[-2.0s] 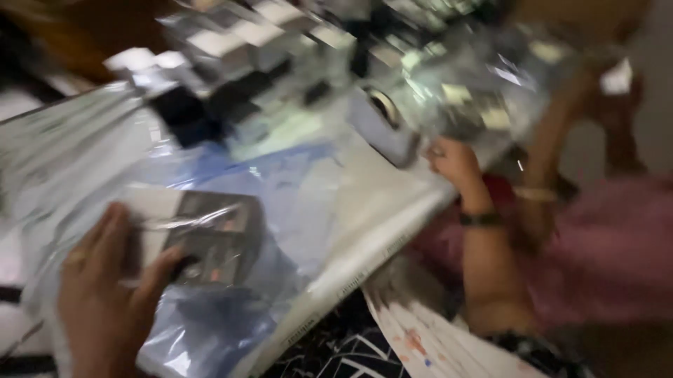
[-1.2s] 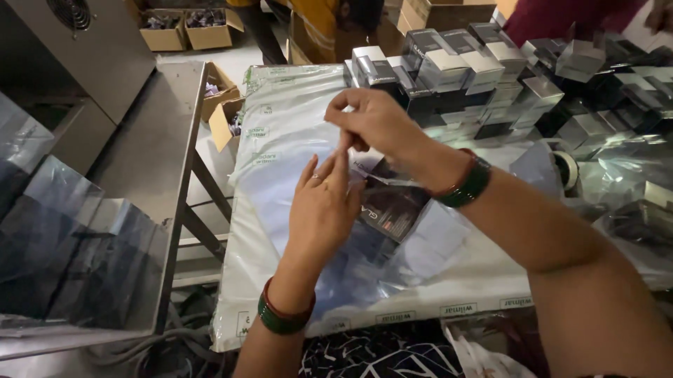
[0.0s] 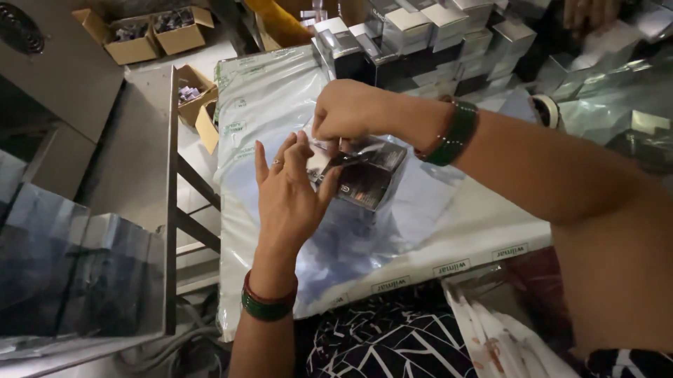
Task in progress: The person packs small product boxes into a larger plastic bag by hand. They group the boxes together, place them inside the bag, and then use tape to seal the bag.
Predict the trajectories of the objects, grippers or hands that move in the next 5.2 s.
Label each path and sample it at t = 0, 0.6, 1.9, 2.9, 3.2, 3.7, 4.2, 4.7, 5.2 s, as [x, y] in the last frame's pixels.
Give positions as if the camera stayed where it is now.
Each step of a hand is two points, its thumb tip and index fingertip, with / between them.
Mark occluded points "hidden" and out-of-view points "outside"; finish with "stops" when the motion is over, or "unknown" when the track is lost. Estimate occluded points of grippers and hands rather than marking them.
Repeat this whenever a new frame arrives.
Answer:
plastic-wrapped bundle of Glamorich boxes: [355, 176] [354, 169] [371, 182] [377, 173] [378, 172] [378, 175] [367, 177] [363, 191] [365, 186]
left hand: [338, 169]/[305, 137] [338, 169]/[325, 140] [308, 146]/[313, 123] [338, 133]/[300, 103] [333, 126]/[302, 101] [336, 138]/[341, 113] [333, 140]/[339, 112] [333, 143]/[343, 117] [327, 138]/[343, 109]
right hand: [323, 138]/[324, 141] [392, 155]/[395, 136] [385, 239]/[444, 175] [383, 233]/[440, 166] [382, 234]/[439, 166] [383, 235]/[440, 168] [413, 240]/[405, 172] [365, 201]/[346, 148] [351, 198]/[339, 137]

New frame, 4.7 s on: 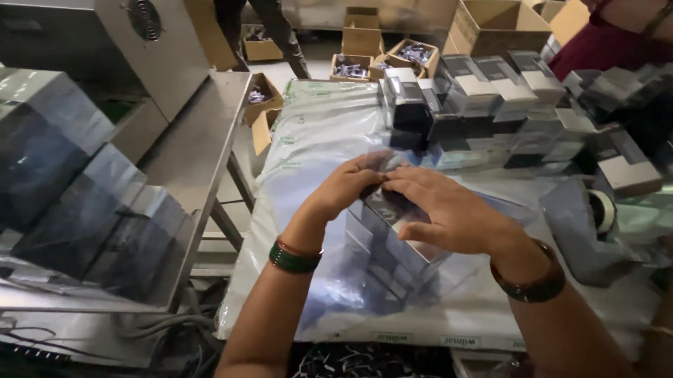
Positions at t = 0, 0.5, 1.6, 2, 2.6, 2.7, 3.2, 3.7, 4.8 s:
plastic-wrapped bundle of Glamorich boxes: [397, 226] [400, 221] [406, 228] [411, 223] [416, 226] [415, 221] [426, 208] [420, 204] [422, 201]
left hand: [378, 175]/[393, 153] [374, 169]/[395, 147] [401, 180]/[409, 156] [400, 184]/[408, 153] [408, 196]/[408, 159] [408, 195]/[408, 164] [418, 216]/[410, 174] [435, 237]/[399, 164] [426, 241]/[406, 172]
right hand: [399, 234]/[391, 182] [386, 229]/[386, 170] [412, 184]/[401, 171] [412, 184]/[408, 174] [416, 184]/[415, 181] [417, 182]/[417, 178] [466, 182]/[464, 181] [606, 259]/outside [631, 238]/[667, 233]

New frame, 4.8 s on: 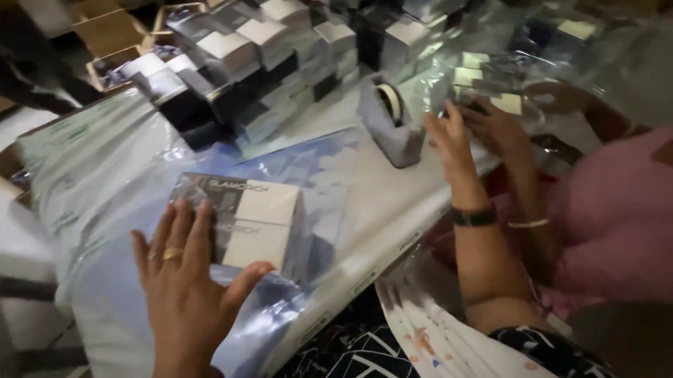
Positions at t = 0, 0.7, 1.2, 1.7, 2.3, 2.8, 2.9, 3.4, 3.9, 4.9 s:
plastic-wrapped bundle of Glamorich boxes: [240, 226] [247, 225] [244, 221] [257, 225] [248, 238] [241, 236] [241, 239] [252, 254] [250, 262] [247, 243]
strip of clear tape: hidden [412, 117] [418, 133] [431, 153] [429, 154] [361, 169] [341, 173] [178, 208] [193, 216] [228, 211]
left hand: [270, 264]/[202, 207] [274, 263]/[210, 205] [273, 258]/[208, 202] [282, 257]/[210, 200] [275, 268]/[198, 213] [273, 266]/[197, 213] [272, 264]/[196, 211] [287, 271]/[138, 212] [283, 277]/[143, 209] [275, 265]/[216, 218]
right hand: [428, 123]/[446, 102] [418, 110]/[425, 84] [427, 142]/[426, 140] [436, 159]/[434, 155] [431, 151]/[436, 151] [431, 138]/[434, 145] [399, 137]/[404, 144] [192, 203]/[202, 202] [213, 208]/[224, 208] [247, 219]/[219, 192]

